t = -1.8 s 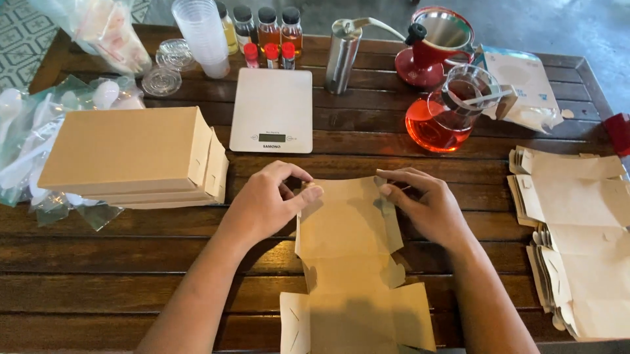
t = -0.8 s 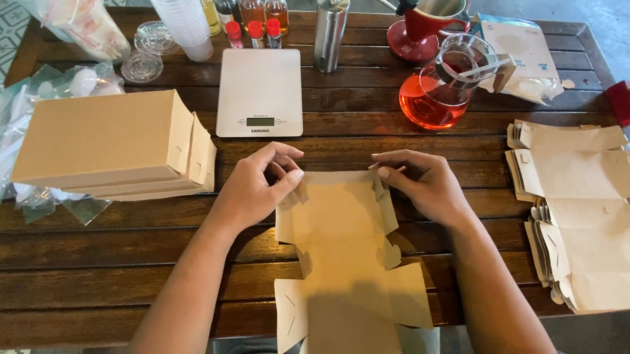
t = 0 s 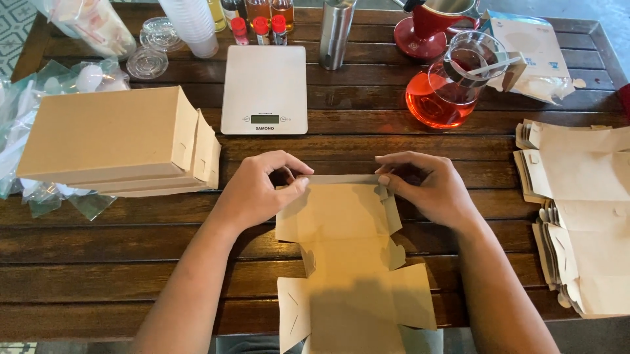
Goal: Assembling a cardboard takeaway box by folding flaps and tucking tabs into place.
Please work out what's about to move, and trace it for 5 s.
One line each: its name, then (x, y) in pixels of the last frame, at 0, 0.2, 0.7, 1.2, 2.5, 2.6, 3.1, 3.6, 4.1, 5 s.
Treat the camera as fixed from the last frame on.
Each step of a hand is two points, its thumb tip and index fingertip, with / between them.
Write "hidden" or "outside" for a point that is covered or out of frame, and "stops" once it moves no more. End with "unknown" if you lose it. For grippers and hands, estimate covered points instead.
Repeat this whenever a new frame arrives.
left hand: (303, 183)/(309, 174) (301, 181)/(308, 174) (295, 180)/(303, 162) (304, 180)/(304, 157) (384, 187)/(388, 177) (386, 189)/(389, 177) (396, 185)/(394, 173) (391, 181)/(396, 174) (393, 192)/(397, 176) (383, 196)/(392, 173)
right hand: (381, 177)/(379, 160) (380, 176)/(379, 159) (379, 177)/(379, 158) (380, 175)/(378, 159) (398, 187)/(399, 153) (396, 184)/(400, 148) (394, 184)/(397, 150) stops

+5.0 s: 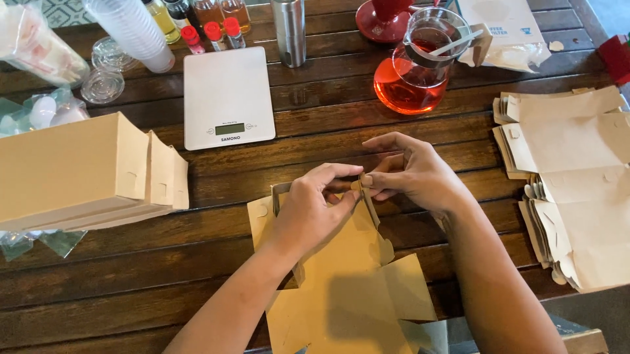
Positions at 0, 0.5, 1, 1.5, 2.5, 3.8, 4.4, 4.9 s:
brown cardboard takeaway box: (338, 261) (334, 260) (334, 260) (334, 259) (341, 246) (343, 240) (340, 234) (341, 234)
left hand: (355, 196)/(361, 170) (355, 194)/(360, 168) (352, 199)/(360, 163) (345, 202)/(337, 135) (325, 182)/(328, 164) (262, 187)/(247, 139) (268, 181)/(246, 134) (266, 183)/(243, 132)
right hand: (367, 181)/(366, 146) (361, 182)/(363, 149) (359, 182)/(362, 148) (357, 181)/(360, 148) (375, 181)/(360, 145) (288, 175)/(281, 160) (295, 179)/(292, 152) (291, 177)/(289, 157)

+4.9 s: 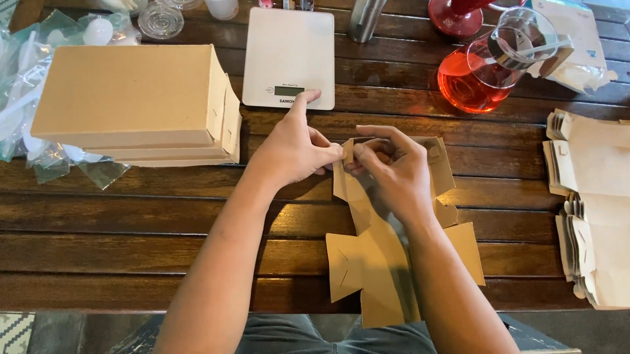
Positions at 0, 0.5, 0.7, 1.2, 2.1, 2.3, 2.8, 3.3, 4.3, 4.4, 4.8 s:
right hand: (358, 152)/(358, 132) (357, 149)/(359, 130) (358, 146)/(360, 129) (354, 149)/(359, 130) (350, 157)/(358, 132) (352, 156)/(360, 132) (350, 152)/(358, 133) (356, 159)/(358, 130) (350, 161)/(362, 135) (348, 161)/(361, 134) (353, 153)/(362, 134)

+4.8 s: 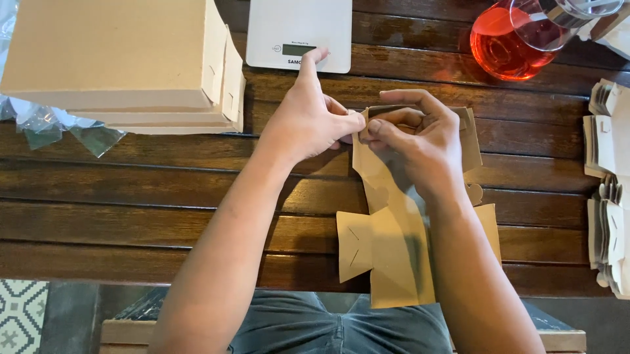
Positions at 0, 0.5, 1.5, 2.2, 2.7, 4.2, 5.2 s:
left hand: (360, 121)/(326, 52) (363, 115)/(320, 48) (371, 119)/(382, 102) (368, 119)/(377, 110) (367, 118)/(365, 102) (369, 128)/(362, 51) (366, 199)/(324, 144)
right hand: (368, 123)/(379, 102) (368, 121)/(378, 101) (374, 123)/(382, 99) (374, 123)/(382, 100) (373, 125)/(381, 102) (463, 129)/(475, 68) (499, 242)/(505, 217)

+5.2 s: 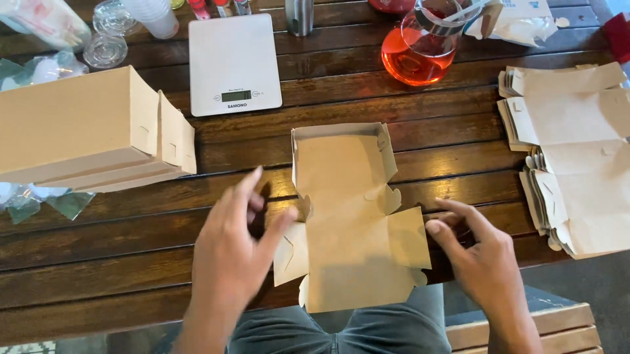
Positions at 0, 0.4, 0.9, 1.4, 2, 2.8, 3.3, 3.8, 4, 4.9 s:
brown cardboard takeaway box: (348, 205) (349, 210) (347, 212) (351, 217) (350, 220) (353, 217) (357, 221) stops
left hand: (290, 209)/(258, 170) (302, 271)/(281, 218) (323, 252)/(303, 189) (317, 255)/(300, 229) (305, 251)/(289, 231) (431, 284)/(373, 216) (393, 264)/(351, 201) (385, 259)/(354, 203) (389, 261)/(359, 203) (420, 274)/(387, 218)
right hand: (432, 226)/(436, 202) (409, 246)/(414, 215) (394, 246)/(394, 187) (401, 247)/(399, 219) (403, 242)/(405, 230) (405, 241)/(411, 215) (401, 235)/(406, 225) (398, 229)/(407, 222) (398, 230)/(405, 223) (417, 218)/(412, 210)

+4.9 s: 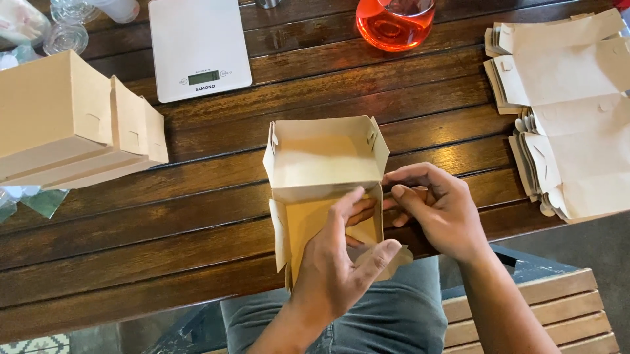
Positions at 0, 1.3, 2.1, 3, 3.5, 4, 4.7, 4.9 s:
left hand: (392, 246)/(360, 191) (387, 264)/(371, 243) (261, 215)/(261, 176) (279, 209)/(245, 166) (267, 219)/(271, 224) (279, 226)/(264, 210) (284, 236)/(273, 214) (272, 229)/(272, 212)
right hand: (395, 190)/(389, 182) (403, 180)/(393, 176) (269, 260)/(277, 215) (312, 242)/(304, 211) (310, 242)/(303, 212) (312, 241)/(305, 213) (309, 247)/(300, 221) (305, 248)/(296, 221)

